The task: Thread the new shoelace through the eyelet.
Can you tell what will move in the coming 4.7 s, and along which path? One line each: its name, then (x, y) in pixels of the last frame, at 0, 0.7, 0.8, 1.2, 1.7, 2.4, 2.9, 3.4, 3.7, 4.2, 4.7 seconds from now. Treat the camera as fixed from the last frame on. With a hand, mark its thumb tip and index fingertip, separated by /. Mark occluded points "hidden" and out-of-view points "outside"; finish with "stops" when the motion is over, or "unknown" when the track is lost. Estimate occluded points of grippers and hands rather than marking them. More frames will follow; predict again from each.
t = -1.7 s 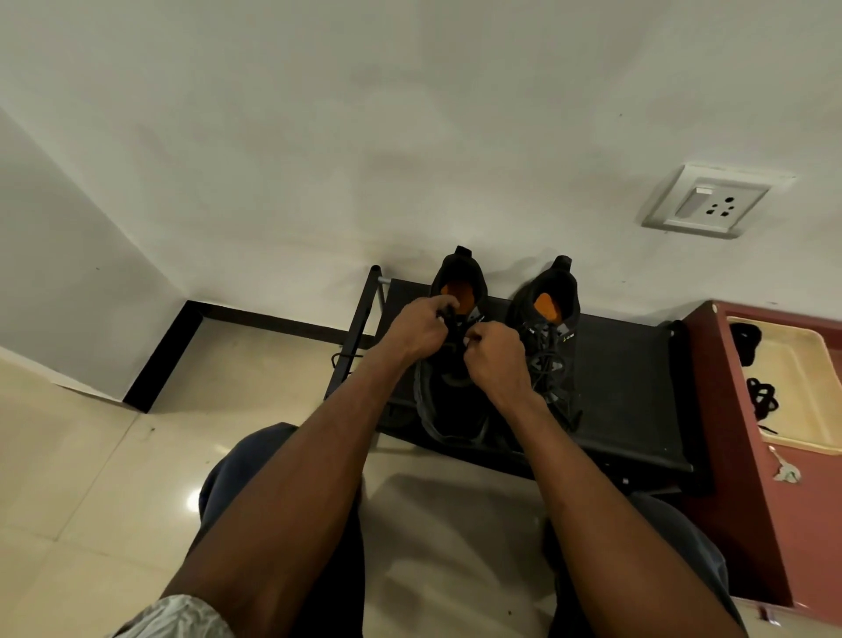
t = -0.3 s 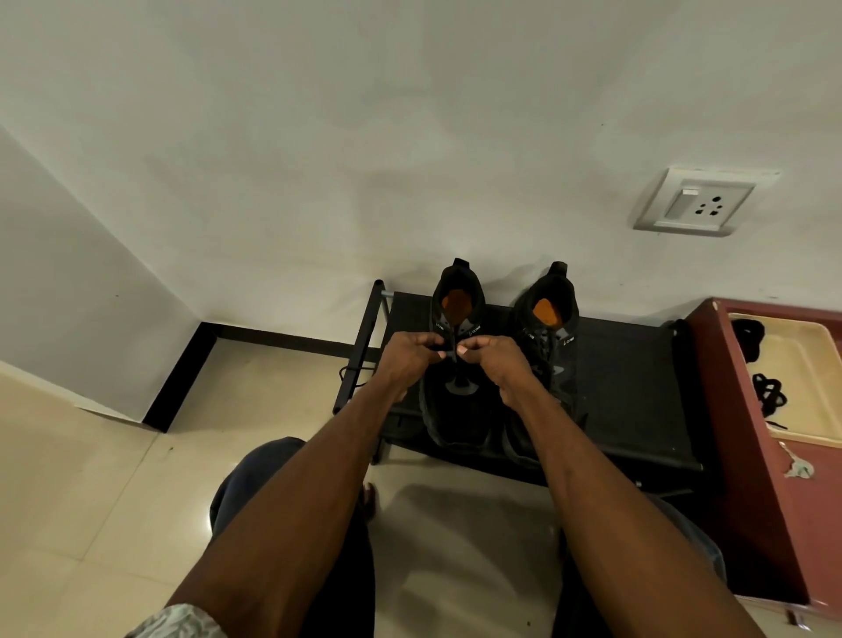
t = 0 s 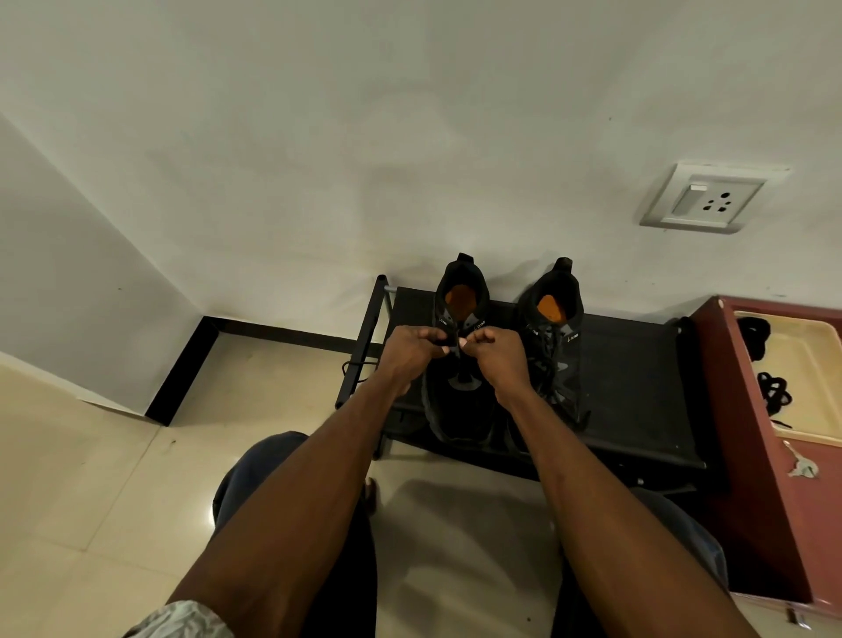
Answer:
black shoelace: (455, 346) (452, 340) (449, 333) (434, 258) (434, 282) (450, 318) (461, 344) (447, 312) (423, 257) (402, 230) (424, 335)
left hand: (444, 351)/(446, 339) (441, 336)/(448, 335) (434, 325)/(442, 324) (381, 184)/(388, 180) (426, 312)/(423, 267) (440, 292)/(445, 280) (457, 353)/(447, 357) (440, 264)/(447, 258) (379, 173)/(390, 157) (334, 118)/(333, 91) (363, 291)/(353, 286)
right hand: (460, 342)/(463, 350) (489, 343)/(470, 305) (492, 343)/(471, 303) (496, 341)/(475, 302) (494, 340)/(475, 302) (486, 329)/(473, 303) (487, 336)/(473, 305) (454, 343)/(475, 302) (449, 371)/(473, 304) stops

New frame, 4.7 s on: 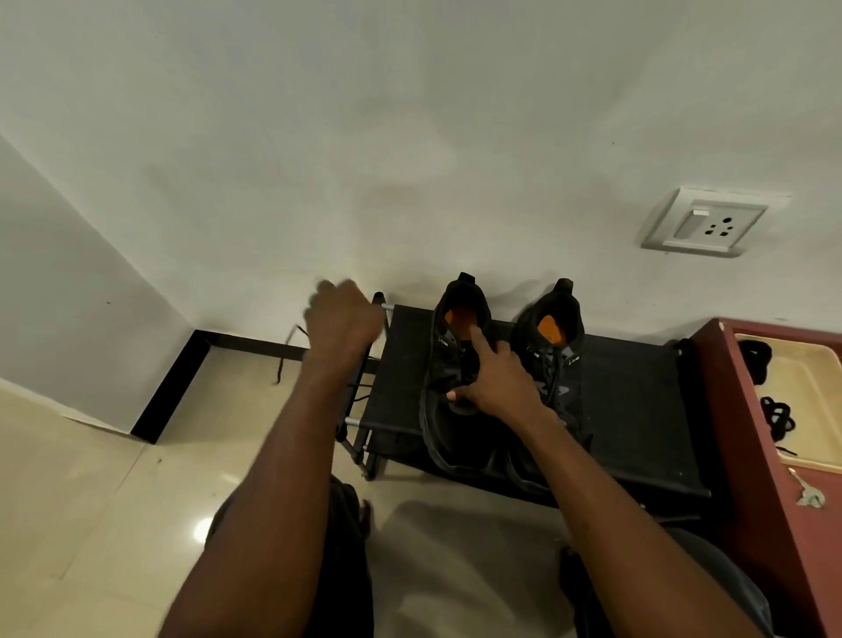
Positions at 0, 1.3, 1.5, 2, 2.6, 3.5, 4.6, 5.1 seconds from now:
black shoelace: (424, 358) (501, 325) (488, 340) (479, 347) (469, 353) (477, 356) (477, 364) (480, 367)
left hand: (361, 313)/(351, 307) (397, 342)/(390, 344) (408, 346)/(403, 326) (411, 335)/(408, 336) (472, 347)/(470, 339) (465, 355)/(467, 352) (470, 359)/(467, 359) (473, 379)/(477, 366)
right hand: (450, 394)/(474, 323) (555, 311)/(557, 306) (521, 332)/(521, 330) (511, 343)/(502, 344) (476, 335)/(477, 337) (503, 354)/(484, 345) (491, 363)/(494, 337) (491, 365)/(490, 346)

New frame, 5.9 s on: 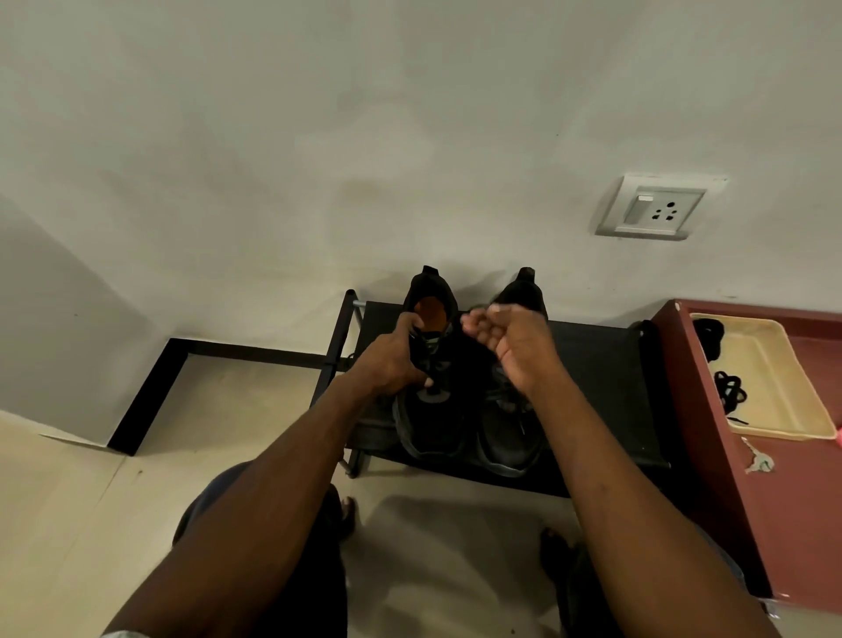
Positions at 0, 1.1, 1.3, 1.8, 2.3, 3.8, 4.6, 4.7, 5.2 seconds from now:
black shoelace: (455, 332) (474, 310) (503, 270) (504, 263) (470, 343) (439, 333) (441, 338) stops
left hand: (428, 385)/(420, 326) (440, 382)/(425, 327) (445, 387)/(426, 329) (441, 388)/(425, 328) (419, 375)/(405, 329) (430, 333)/(431, 333) (439, 331)/(441, 327) (438, 328)/(440, 328) (430, 332)/(432, 330)
right hand: (489, 314)/(481, 313) (499, 298)/(485, 309) (550, 223)/(535, 236) (558, 198)/(544, 214) (506, 321)/(502, 320) (446, 321)/(450, 327) (446, 324)/(444, 324) (446, 324)/(443, 324) (468, 343)/(444, 323)

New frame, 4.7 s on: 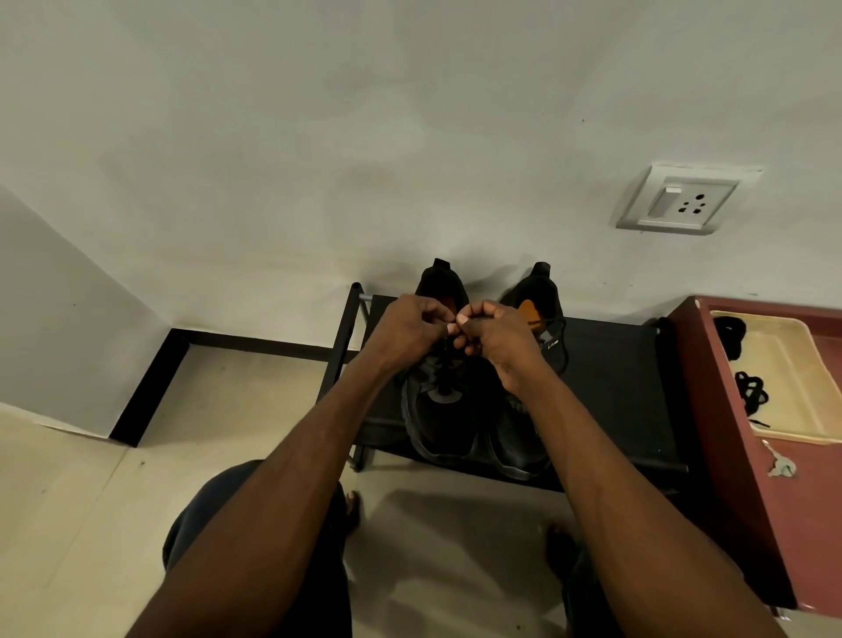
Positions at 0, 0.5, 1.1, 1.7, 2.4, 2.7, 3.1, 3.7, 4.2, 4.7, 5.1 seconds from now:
black shoelace: (454, 334) (458, 338) (460, 341) (456, 344) (521, 261) (500, 310) (466, 347) (469, 339) (513, 276) (520, 265) (516, 280)
left hand: (452, 325)/(453, 324) (442, 328)/(444, 326) (451, 339)/(452, 338) (446, 375)/(443, 315) stops
right hand: (460, 321)/(457, 321) (481, 340)/(456, 319) (478, 347)/(459, 327) (458, 340)/(459, 349) (610, 185)/(618, 186) (522, 312)/(520, 287) (469, 343)/(472, 349) (479, 332)/(482, 339) (565, 218)/(578, 205) (570, 207)/(601, 196) (603, 260)/(647, 222)

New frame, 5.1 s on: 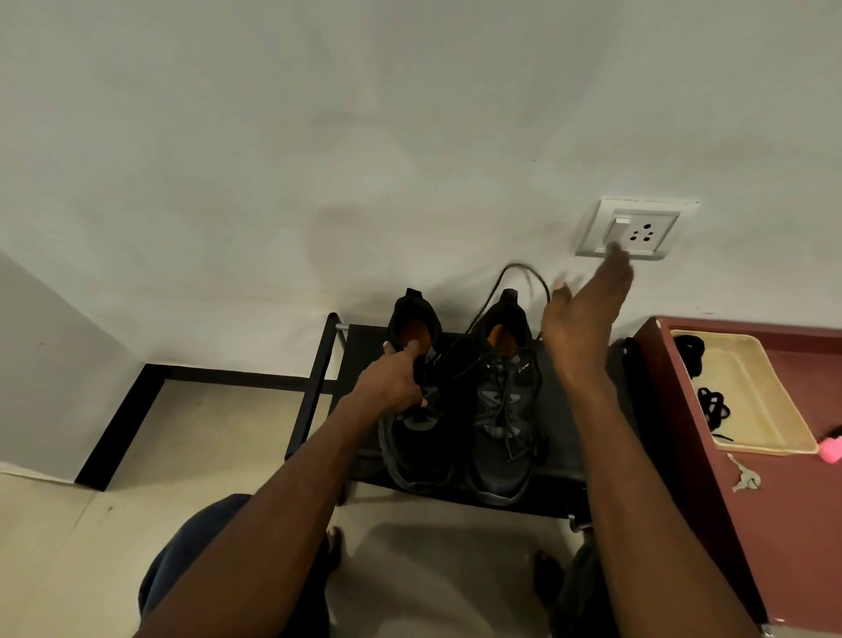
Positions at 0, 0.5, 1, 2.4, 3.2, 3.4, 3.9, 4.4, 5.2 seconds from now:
black shoelace: (483, 308) (438, 379) (418, 360) (415, 357) (409, 365) (411, 363) (407, 363) (411, 368) (387, 309)
left hand: (422, 408)/(416, 353) (395, 364)/(390, 319) (401, 333)/(419, 358) (405, 338)/(403, 353) (399, 355)/(395, 359) (399, 353)/(394, 348) (390, 375)/(399, 360) (405, 378)/(406, 361) (353, 254)/(357, 250)
right hand: (562, 287)/(600, 251) (455, 388)/(456, 375) (432, 338)/(427, 339) (429, 349)/(422, 347) (425, 361)/(415, 366) (421, 363)/(415, 370) (422, 366)/(414, 368) (421, 367)/(413, 366) (404, 406)/(437, 404)

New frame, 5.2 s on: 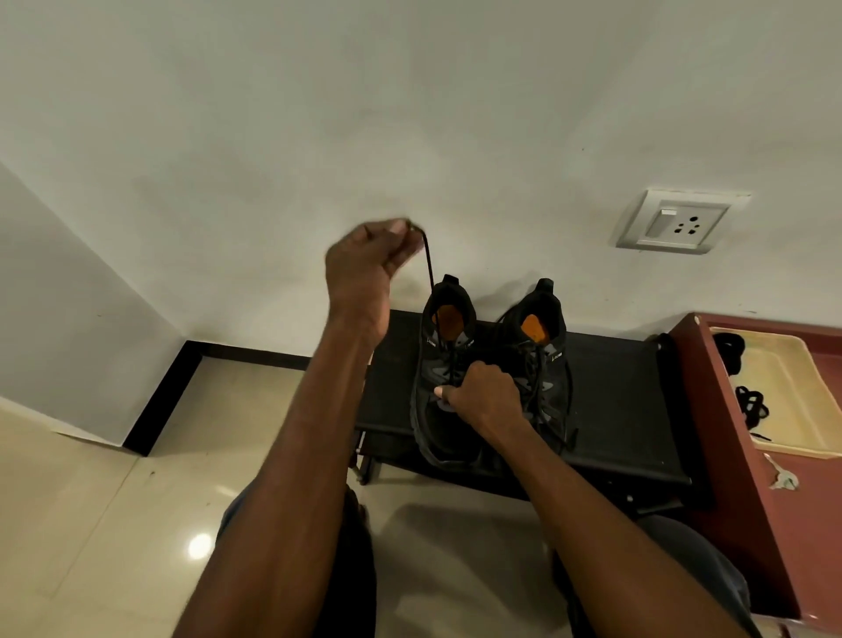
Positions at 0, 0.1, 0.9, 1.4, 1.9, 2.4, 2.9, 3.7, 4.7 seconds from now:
black shoelace: (433, 289) (430, 266) (436, 357) (417, 292) (427, 289) (436, 362) (442, 355) (456, 339) (447, 345)
left hand: (403, 235)/(408, 231) (389, 187)/(393, 178) (421, 350)/(429, 357) (383, 239)/(382, 218) (400, 224)/(390, 209) (388, 338)/(377, 335) (420, 338)/(421, 338) (434, 323)/(445, 324) (418, 322)/(428, 328)
right hand: (438, 388)/(470, 388) (438, 387)/(471, 386) (437, 388)/(473, 377) (441, 386)/(473, 376) (446, 386)/(464, 389) (460, 365)/(469, 332) (467, 380)/(472, 334) (469, 318)/(466, 321) (517, 318)/(519, 299)

